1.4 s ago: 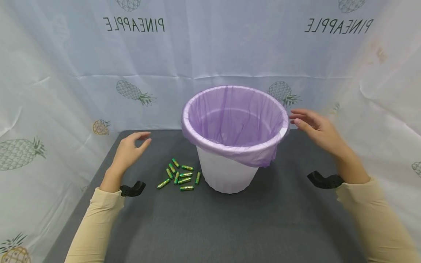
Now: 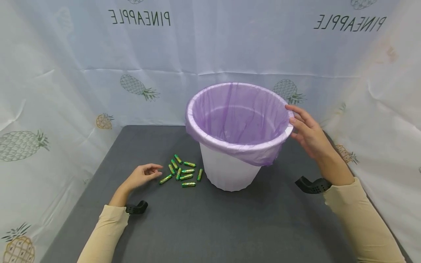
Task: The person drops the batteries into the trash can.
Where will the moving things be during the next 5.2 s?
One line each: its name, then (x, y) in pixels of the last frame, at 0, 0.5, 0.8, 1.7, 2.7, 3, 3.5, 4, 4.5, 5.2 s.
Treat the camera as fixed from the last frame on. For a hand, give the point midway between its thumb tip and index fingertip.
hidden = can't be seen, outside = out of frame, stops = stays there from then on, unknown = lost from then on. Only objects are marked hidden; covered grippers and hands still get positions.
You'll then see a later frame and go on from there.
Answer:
green and yellow battery: (166, 179) (166, 179) (166, 178) (169, 178) (161, 142) (163, 127) (172, 107) (187, 104) (194, 106) hidden
left hand: (159, 173) (161, 181) (163, 181) (168, 181) (159, 145) (162, 131) (172, 111) (187, 108) (194, 110) (178, 122)

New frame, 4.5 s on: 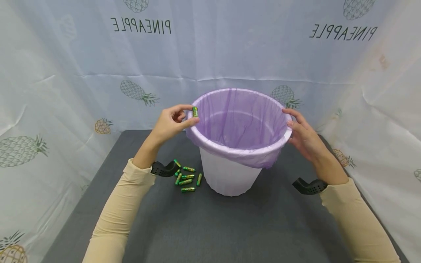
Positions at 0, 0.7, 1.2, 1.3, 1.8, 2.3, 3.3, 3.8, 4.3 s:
green and yellow battery: (177, 173) (177, 173) (177, 173) (177, 173) (177, 173) (177, 173) (174, 171) (174, 171) (172, 165)
left hand: (195, 115) (179, 127) (169, 151) (167, 154) (167, 165) (169, 170) (173, 173) (172, 172) (170, 167)

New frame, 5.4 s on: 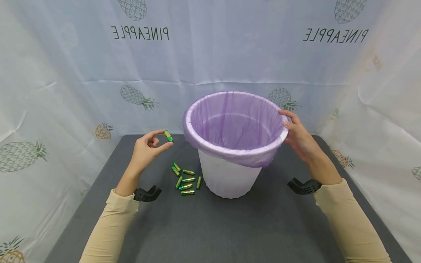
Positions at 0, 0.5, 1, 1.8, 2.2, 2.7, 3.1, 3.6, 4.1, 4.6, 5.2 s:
green and yellow battery: (168, 136) (173, 124) (177, 111) (194, 115) (194, 117) hidden hidden hidden hidden hidden hidden
left hand: (167, 138) (171, 125) (176, 113) (192, 118) (193, 119) (189, 119) (176, 131) (173, 147) (170, 158) (171, 166) (173, 170)

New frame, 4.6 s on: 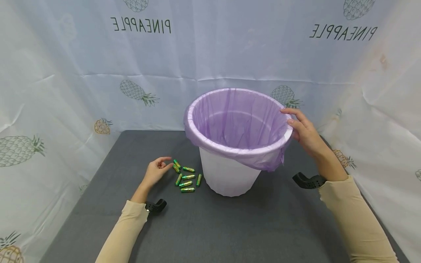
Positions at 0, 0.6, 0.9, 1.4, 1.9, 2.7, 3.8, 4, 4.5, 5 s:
green and yellow battery: (176, 168) (176, 168) (176, 167) (177, 167) (176, 165) (173, 152) (172, 131) (173, 126) (184, 115) (196, 115)
left hand: (171, 163) (173, 168) (174, 169) (174, 169) (173, 167) (171, 154) (169, 131) (170, 125) (181, 116) (192, 117)

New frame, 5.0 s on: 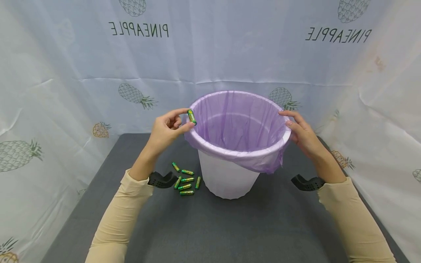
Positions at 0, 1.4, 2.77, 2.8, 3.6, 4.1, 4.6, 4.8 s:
left hand: (190, 119) (177, 141) (172, 160) (172, 160) (173, 164) (173, 166) stops

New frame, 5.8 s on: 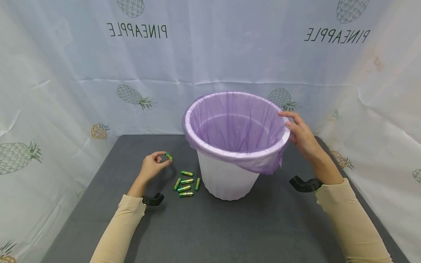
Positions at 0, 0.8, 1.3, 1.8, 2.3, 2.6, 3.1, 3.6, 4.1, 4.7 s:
green and yellow battery: (169, 156) (169, 142) (169, 132) (179, 119) (191, 119) (194, 121) hidden hidden hidden hidden
left hand: (167, 159) (168, 145) (167, 133) (176, 121) (188, 120) (190, 120) (181, 127) (176, 148) (172, 164) (170, 176)

